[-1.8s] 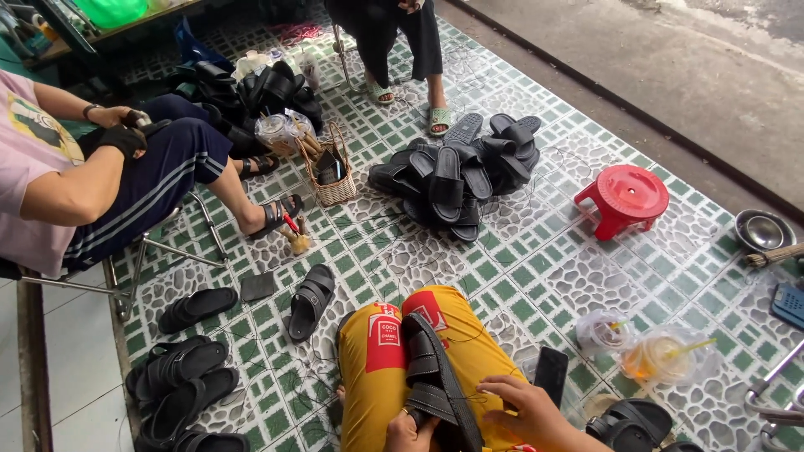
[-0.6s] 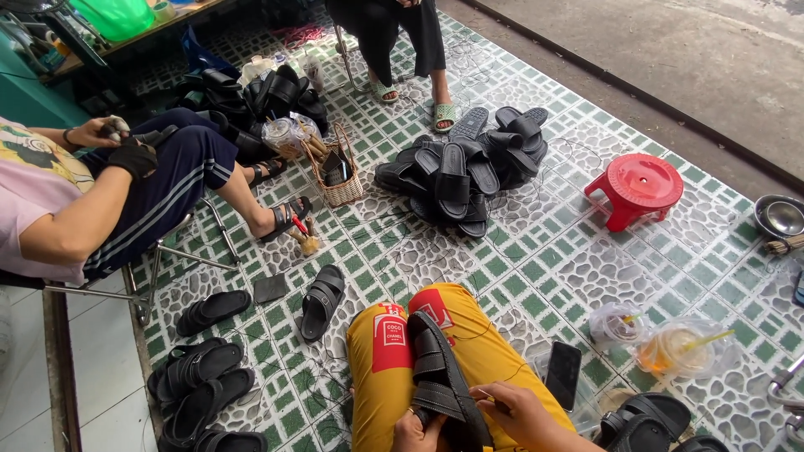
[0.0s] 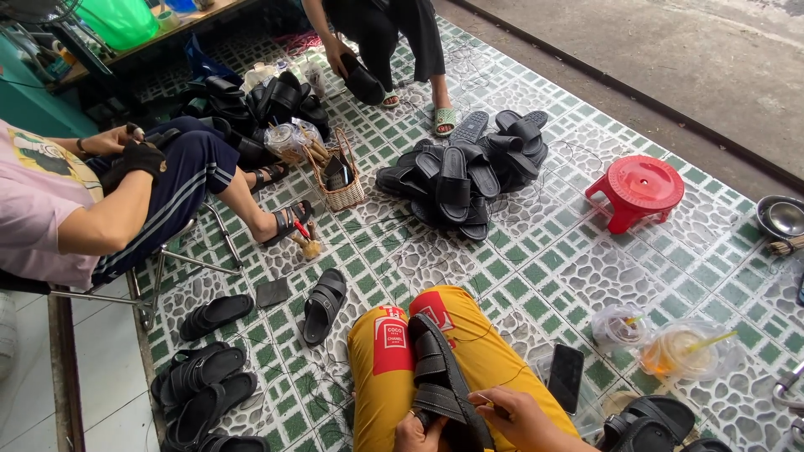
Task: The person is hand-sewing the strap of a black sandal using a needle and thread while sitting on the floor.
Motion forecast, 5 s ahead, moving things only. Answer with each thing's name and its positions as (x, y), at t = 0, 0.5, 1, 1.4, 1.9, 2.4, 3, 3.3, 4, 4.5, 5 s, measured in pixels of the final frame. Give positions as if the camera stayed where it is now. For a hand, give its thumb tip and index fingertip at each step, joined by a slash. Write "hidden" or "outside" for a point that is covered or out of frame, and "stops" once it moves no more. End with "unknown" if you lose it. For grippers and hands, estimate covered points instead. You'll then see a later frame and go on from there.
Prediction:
black two-strap sandal with white stitching: (445, 380) (438, 381) (444, 385) (444, 385) (444, 385) (444, 385) (460, 408) (461, 403) (453, 404) (450, 392) (441, 412)
dark-handled sewing awl: (498, 409) (515, 391) (698, 346) (663, 336) (495, 437) (494, 433) (493, 428) (491, 425) (484, 429) (481, 415) (466, 423)
thin black sewing thread: hidden hidden hidden hidden outside (514, 425) (524, 407) (524, 407) (524, 407) outside outside
left hand: (445, 422)/(439, 413) (425, 420)/(423, 419) unknown
right hand: (482, 414)/(472, 401) (500, 395)/(496, 367) (679, 304)/(674, 317) (645, 330)/(645, 311) (475, 438)/outside (541, 399)/(524, 400) (508, 442)/(481, 423) (504, 435)/(481, 418) (489, 436)/(477, 423) (483, 425)/(475, 407) (465, 435)/(462, 421)

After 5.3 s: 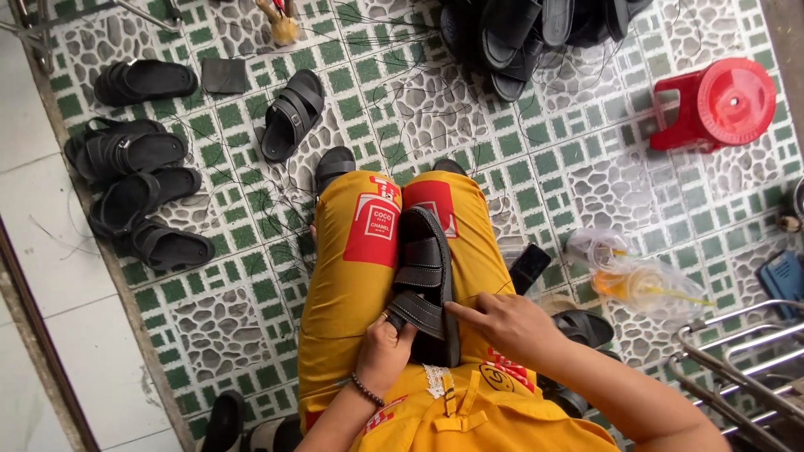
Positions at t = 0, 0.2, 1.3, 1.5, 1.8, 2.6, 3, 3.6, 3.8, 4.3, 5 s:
black two-strap sandal with white stitching: (425, 282) (426, 279) (436, 272) (436, 272) (436, 272) (436, 272) (436, 272) (436, 272) (436, 272) (444, 282) (434, 264)
dark-handled sewing awl: (462, 314) (539, 301) hidden hidden hidden (599, 311) (498, 328) (514, 318) (610, 312) (474, 305) (472, 294)
thin black sewing thread: (345, 335) (485, 295) (382, 304) (373, 310) (402, 306) (493, 296) (496, 286) (502, 280) (491, 291) (370, 278) (370, 278)
left hand: (413, 328)/(415, 316) (422, 334)/(415, 325) (277, 320)/(262, 328) (258, 327)/(243, 328) (396, 327)/(381, 321) (414, 351)/(421, 356) (413, 346)/(417, 347) (397, 356)/(400, 358) (356, 280)/(332, 245) (448, 296)/(453, 249) (447, 293)/(434, 266)
right hand: (472, 326)/(449, 300) (538, 308)/(525, 278) (569, 339)/(576, 319) unknown

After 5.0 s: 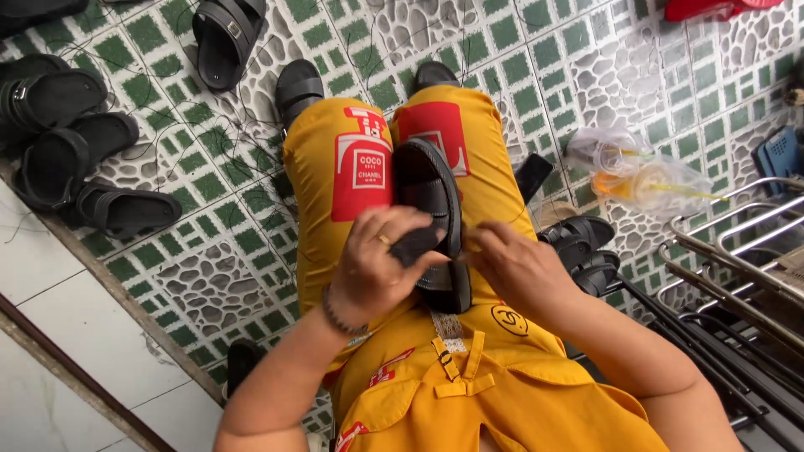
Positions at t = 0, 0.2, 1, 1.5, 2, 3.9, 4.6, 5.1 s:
black two-strap sandal with white stitching: (431, 223) (438, 227) (437, 230) (434, 234) (433, 234) (401, 235) (415, 231) (427, 227)
dark-handled sewing awl: (480, 254) (538, 281) (538, 281) (538, 281) (538, 281) (550, 297) (677, 248) (750, 221)
left hand: (450, 253)/(432, 224) (445, 273)/(402, 266) (265, 216)/(225, 196) (411, 278)/(403, 266) (417, 313)/(419, 284) (411, 269)/(401, 265) unknown
right hand: (468, 258)/(471, 243) (438, 233)/(458, 183) (446, 231)/(459, 187) (448, 233)/(460, 193) (502, 241)/(478, 222) (541, 295)/(506, 274) (470, 288)/(450, 275) (715, 223)/(707, 196)

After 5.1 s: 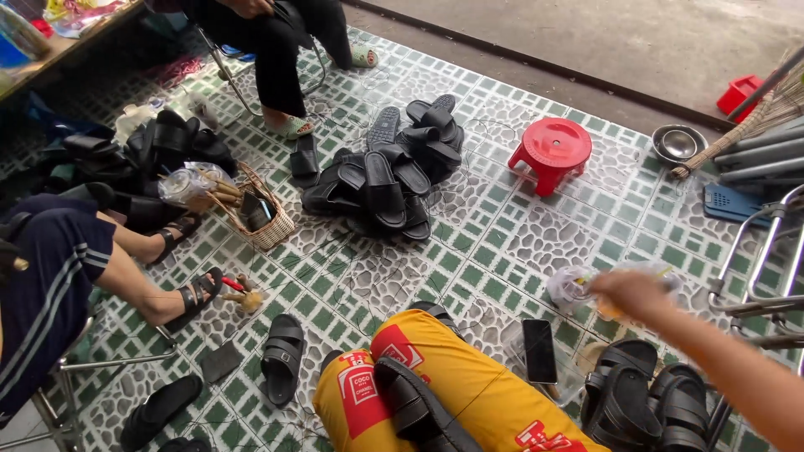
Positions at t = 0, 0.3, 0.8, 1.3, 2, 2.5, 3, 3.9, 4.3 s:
black two-strap sandal with white stitching: (421, 411) (421, 411) (421, 411) (421, 411) (421, 411) (418, 446) (425, 451) (415, 422) (406, 431)
dark-handled sewing awl: (624, 286) (642, 271) (470, 443) (449, 440) (426, 435) (413, 445) (409, 444) hidden hidden
right hand: (614, 300)/(593, 287) (616, 267)/(600, 259) outside (437, 448)/outside (447, 439)/(430, 431) outside/(429, 446) outside/(430, 443) outside/(447, 444) outside/(433, 449)

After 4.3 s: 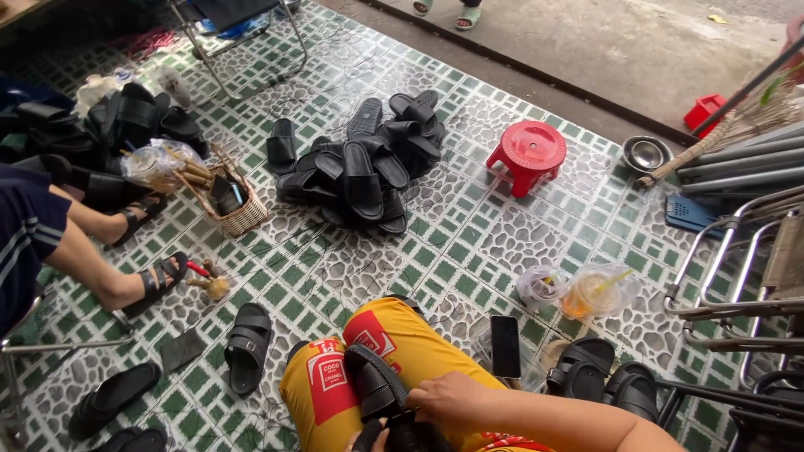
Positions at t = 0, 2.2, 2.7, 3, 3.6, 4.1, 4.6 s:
dark-handled sewing awl: hidden (655, 264) (595, 293) (549, 315) (452, 362) (421, 396) (419, 399)
thin black sewing thread: hidden hidden hidden hidden hidden (332, 442) outside
right hand: (423, 421)/(414, 405) (636, 232)/(637, 230) (439, 391)/(422, 387) unknown

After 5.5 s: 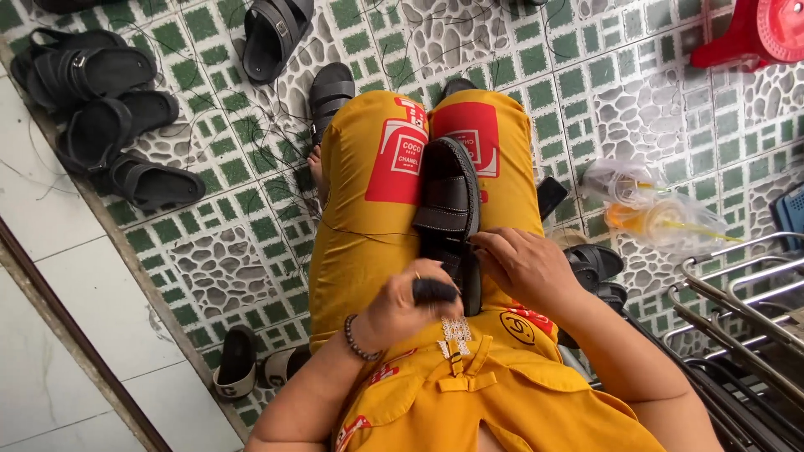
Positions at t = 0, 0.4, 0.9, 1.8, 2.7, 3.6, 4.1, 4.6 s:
dark-handled sewing awl: (485, 249) (482, 255) (547, 261) (758, 267) (480, 264) (494, 257) (491, 255) (485, 247)
thin black sewing thread: (364, 235) (371, 235) (493, 249) (371, 231) hidden (348, 229) stops
left hand: (461, 306)/(450, 297) (457, 261)/(447, 251) (444, 254)/(431, 260) (224, 221)/(199, 217) (453, 189)/(460, 186) (369, 247)/(318, 176) (465, 274)/(464, 159) (440, 254)/(426, 225)
right hand: (482, 252)/(475, 235) (478, 263)/(473, 244) (551, 270)/(528, 243) outside/(801, 228) (464, 260)/(460, 274) (497, 259)/(476, 237) (492, 263)/(478, 245) (484, 259)/(475, 237)

